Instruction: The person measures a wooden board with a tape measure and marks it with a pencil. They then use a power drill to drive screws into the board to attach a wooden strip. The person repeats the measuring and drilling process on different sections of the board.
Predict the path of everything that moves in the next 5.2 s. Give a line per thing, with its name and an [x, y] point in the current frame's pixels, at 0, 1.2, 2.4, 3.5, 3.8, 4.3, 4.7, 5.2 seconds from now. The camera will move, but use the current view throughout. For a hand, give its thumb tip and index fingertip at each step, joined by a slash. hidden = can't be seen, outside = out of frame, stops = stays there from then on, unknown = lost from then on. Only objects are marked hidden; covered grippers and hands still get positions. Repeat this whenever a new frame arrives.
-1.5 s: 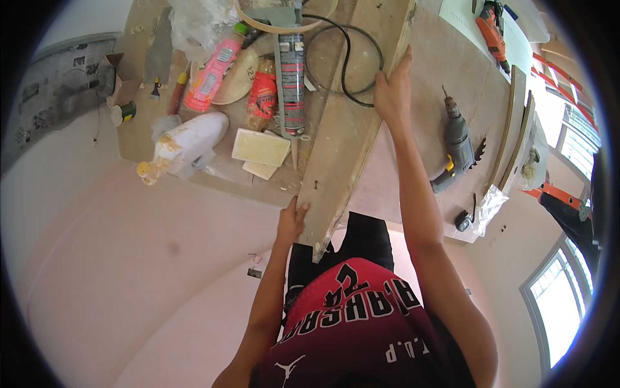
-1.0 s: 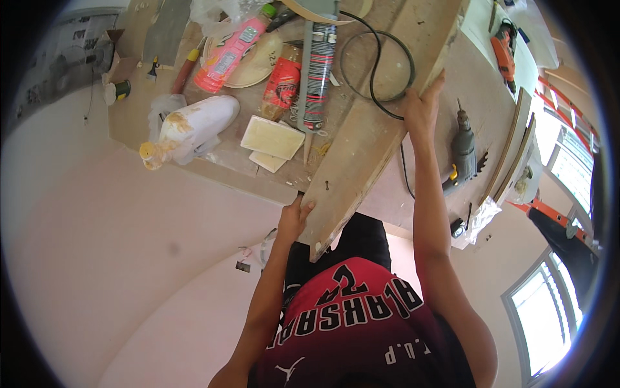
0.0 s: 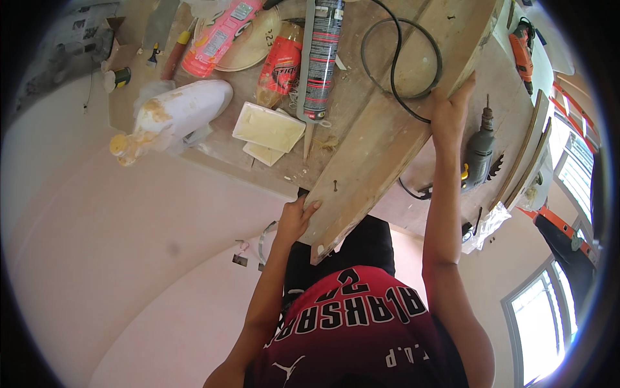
long wooden fence board: [412, 105] [487, 90] [428, 79] [489, 122] [479, 120] [541, 233] stops
left hand: [319, 202]/[312, 200] [295, 188]/[289, 195] [287, 189]/[284, 195] [283, 187]/[282, 182] [276, 181]/[275, 177] [239, 214]/[229, 204] [454, 198]/[446, 183] [484, 159]/[459, 127]
right hand: [437, 89]/[469, 71] [413, 69]/[448, 47] [386, 167]/[417, 140] [333, 198]/[368, 160] [329, 197]/[366, 158] [466, 237]/[481, 232] [455, 230]/[474, 224] [455, 227]/[471, 225]

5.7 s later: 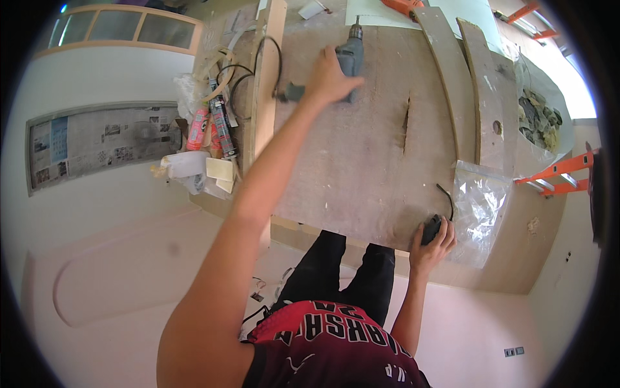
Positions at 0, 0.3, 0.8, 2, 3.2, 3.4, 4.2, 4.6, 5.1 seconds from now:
long wooden fence board: [262, 97] [262, 97] [262, 97] [262, 97] [262, 97] [262, 97] [246, 101] [248, 99] [279, 103]
gray corded power drill: [346, 63] [339, 52] [330, 50] [315, 65] stops
black tape measure with green blade: [432, 229] [430, 230] [422, 221] [442, 178] [433, 153] stops
left hand: [360, 82]/[334, 50] [346, 68]/[340, 35] [338, 78]/[339, 41] [263, 130]/[264, 126] [269, 129]/[273, 122] [261, 129]/[253, 110] [266, 150]/[260, 125] [268, 149]/[263, 123] [265, 147]/[257, 125]
right hand: [426, 226]/[445, 218] [423, 228]/[443, 219] [413, 223]/[432, 204] [439, 178]/[440, 167] [427, 149]/[434, 147] stops

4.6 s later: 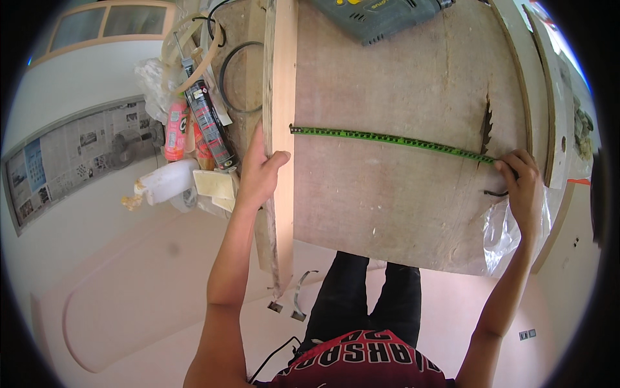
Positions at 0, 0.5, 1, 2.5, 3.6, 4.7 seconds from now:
long wooden fence board: [280, 87] [275, 86] [272, 69] [273, 89] [256, 91] [269, 72]
black tape measure with green blade: [511, 172] [509, 171] [508, 171] [509, 171] [500, 154] [508, 170]
left hand: [287, 156]/[274, 114] [282, 151]/[265, 118] [276, 148]/[258, 113] [278, 148]/[260, 109] [276, 146]/[251, 119] [270, 144]/[251, 113]
right hand: [503, 165]/[508, 163] [502, 162]/[504, 160] [497, 163]/[500, 161] [498, 160]/[501, 161] [493, 150]/[494, 146] [499, 161]/[499, 161]

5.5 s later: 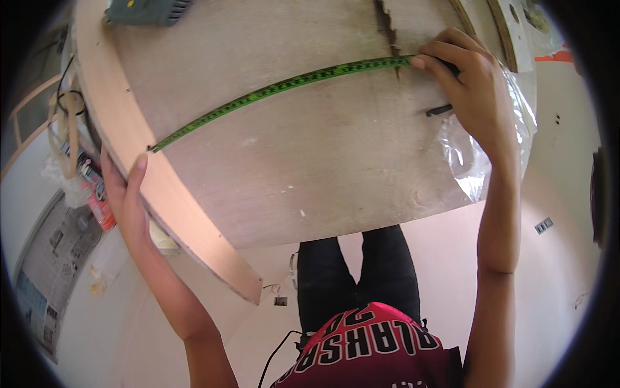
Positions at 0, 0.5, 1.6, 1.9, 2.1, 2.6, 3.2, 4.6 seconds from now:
left hand: [142, 157]/[114, 138] [136, 150]/[112, 127] stops

